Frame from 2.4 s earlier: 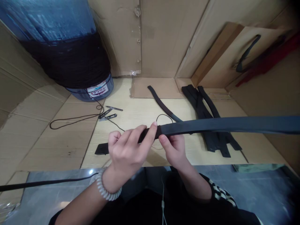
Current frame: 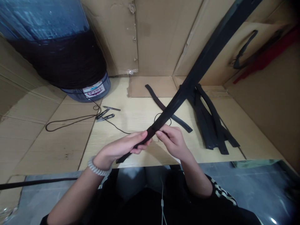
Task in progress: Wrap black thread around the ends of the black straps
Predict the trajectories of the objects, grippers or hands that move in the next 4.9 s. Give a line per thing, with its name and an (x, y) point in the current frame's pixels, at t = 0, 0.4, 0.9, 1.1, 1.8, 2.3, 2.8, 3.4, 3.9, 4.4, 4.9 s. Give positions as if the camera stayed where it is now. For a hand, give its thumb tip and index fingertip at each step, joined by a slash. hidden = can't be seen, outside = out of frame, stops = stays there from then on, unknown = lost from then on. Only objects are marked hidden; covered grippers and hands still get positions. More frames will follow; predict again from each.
long curved black strap: (155, 128) (158, 129) (159, 132) (156, 138) (157, 131) (158, 134) (160, 136) (160, 138) (156, 134) (154, 133) (152, 129)
left hand: (150, 131)/(150, 146) (154, 136)/(147, 139) (149, 136)/(141, 130) (150, 146)/(147, 152) (148, 139)/(146, 141) (155, 148)/(144, 133) (156, 147)/(147, 133) (156, 150)/(157, 132) (152, 146)/(152, 128) (150, 146)/(150, 128) (151, 141)/(148, 127)
right hand: (156, 133)/(155, 138) (159, 135)/(159, 140) (159, 137)/(154, 140) (154, 145)/(153, 149) (156, 137)/(156, 140) (157, 139)/(159, 145) (160, 144)/(155, 140) (158, 150)/(156, 145) (160, 139)/(154, 142) (156, 140)/(156, 143) (156, 135)/(148, 133)

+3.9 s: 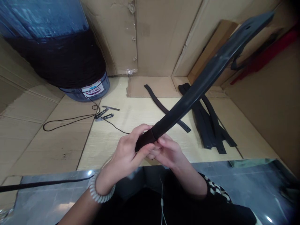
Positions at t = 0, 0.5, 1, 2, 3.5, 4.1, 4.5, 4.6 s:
long curved black strap: (155, 133) (153, 133) (151, 129) (158, 148) (161, 144) (161, 144) (158, 146) (157, 143)
left hand: (151, 145)/(151, 127) (149, 145)/(149, 128) (150, 140)/(147, 126) (152, 149)/(148, 138) (156, 154)/(149, 140) (154, 144)/(157, 134) (148, 152)/(154, 132) (147, 153)/(153, 130)
right hand: (159, 139)/(153, 141) (155, 139)/(155, 142) (155, 135)/(147, 133) (156, 148)/(148, 143) (156, 147)/(148, 141) (157, 142)/(148, 137) (156, 145)/(146, 141) (156, 144)/(147, 140)

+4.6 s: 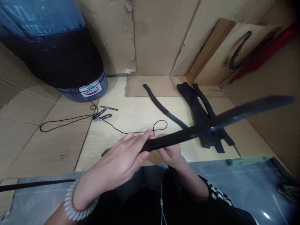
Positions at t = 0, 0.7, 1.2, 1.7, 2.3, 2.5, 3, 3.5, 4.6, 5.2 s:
long curved black strap: (155, 144) (143, 128) (150, 134) (155, 135) (155, 144) (155, 144) (152, 138) (147, 136) (150, 129) (153, 134)
left hand: (145, 154)/(151, 130) (137, 137)/(137, 123) (138, 141)/(145, 133) (146, 152)/(157, 148) (149, 136)/(153, 162) (151, 135)/(150, 156) (145, 132)/(152, 158) (139, 130)/(146, 157) (147, 138)/(141, 130) (149, 142)/(148, 134)
right hand: (154, 144)/(145, 141) (150, 145)/(145, 143) (147, 147)/(147, 148) (155, 137)/(160, 150) (154, 148)/(152, 157) (153, 148)/(149, 152) (158, 140)/(153, 146) (155, 144)/(152, 151) (150, 141)/(150, 140) (153, 138)/(155, 143)

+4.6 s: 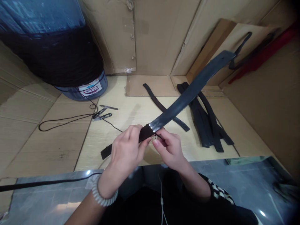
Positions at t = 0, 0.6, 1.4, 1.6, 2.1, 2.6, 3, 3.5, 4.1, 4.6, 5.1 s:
long curved black strap: (151, 128) (154, 133) (155, 136) (157, 141) (160, 147) (154, 133) (153, 133) (155, 134) (150, 137) (149, 136) (151, 136)
left hand: (148, 137)/(142, 130) (150, 142)/(149, 133) (152, 145)/(148, 134) (154, 152)/(149, 134) (155, 159)/(151, 135) (147, 141)/(147, 125) (147, 141)/(148, 126) (151, 144)/(149, 124) (149, 147)/(151, 137) (146, 148)/(145, 132) (149, 146)/(148, 132)
right hand: (151, 140)/(151, 139) (154, 137)/(156, 142) (159, 142)/(152, 144) (159, 138)/(152, 139) (154, 131)/(150, 135) (153, 144)/(153, 143) (154, 139)/(150, 139) (152, 141)/(156, 148) (157, 144)/(153, 149) (156, 144)/(152, 148) (155, 142)/(157, 151)

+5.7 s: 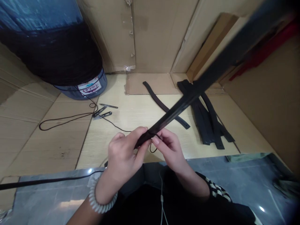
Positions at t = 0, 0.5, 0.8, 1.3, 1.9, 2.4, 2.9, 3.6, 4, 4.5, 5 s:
long curved black strap: (151, 133) (155, 140) (157, 138) (158, 143) (163, 154) (158, 145) (160, 141) (160, 137) (161, 136) (158, 143) (163, 139)
left hand: (147, 140)/(146, 132) (153, 154)/(152, 139) (155, 145)/(151, 150) (157, 145)/(148, 156) (163, 156)/(148, 165) (159, 147)/(145, 156) (159, 151)/(155, 134) (153, 146)/(154, 131) (152, 142)/(153, 130) (154, 142)/(147, 161) (162, 144)/(149, 137)
right hand: (152, 139)/(154, 144) (151, 150)/(147, 143) (158, 143)/(155, 146) (163, 145)/(154, 146) (156, 140)/(156, 147) (158, 144)/(154, 145) (160, 142)/(156, 145) (158, 144)/(160, 149) (160, 140)/(164, 151) (158, 147)/(154, 149) (163, 145)/(158, 142)

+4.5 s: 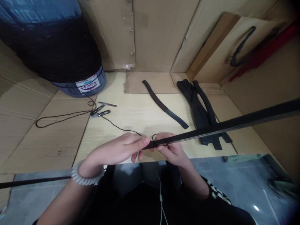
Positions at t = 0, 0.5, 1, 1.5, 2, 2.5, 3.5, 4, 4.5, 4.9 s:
long curved black strap: (156, 143) (161, 139) (163, 142) (161, 139) (162, 139) (162, 138) (158, 135) (160, 152) (164, 159) (155, 135)
black thread: (113, 124) (115, 124) (115, 124) (113, 122) (116, 124) (116, 124) (115, 124) (118, 125) (121, 127) (109, 125)
left hand: (152, 141)/(144, 161) (160, 145)/(148, 136) (148, 141)/(149, 146) (155, 147)/(153, 131) (143, 137)/(148, 141) (150, 141)/(149, 130) (151, 143)/(146, 128) (137, 143)/(146, 143) unknown
right hand: (156, 147)/(152, 149) (161, 145)/(156, 142) (168, 154)/(159, 145) (163, 146)/(158, 149) (162, 142)/(158, 139) (161, 146)/(156, 146) (158, 140)/(154, 142) unknown

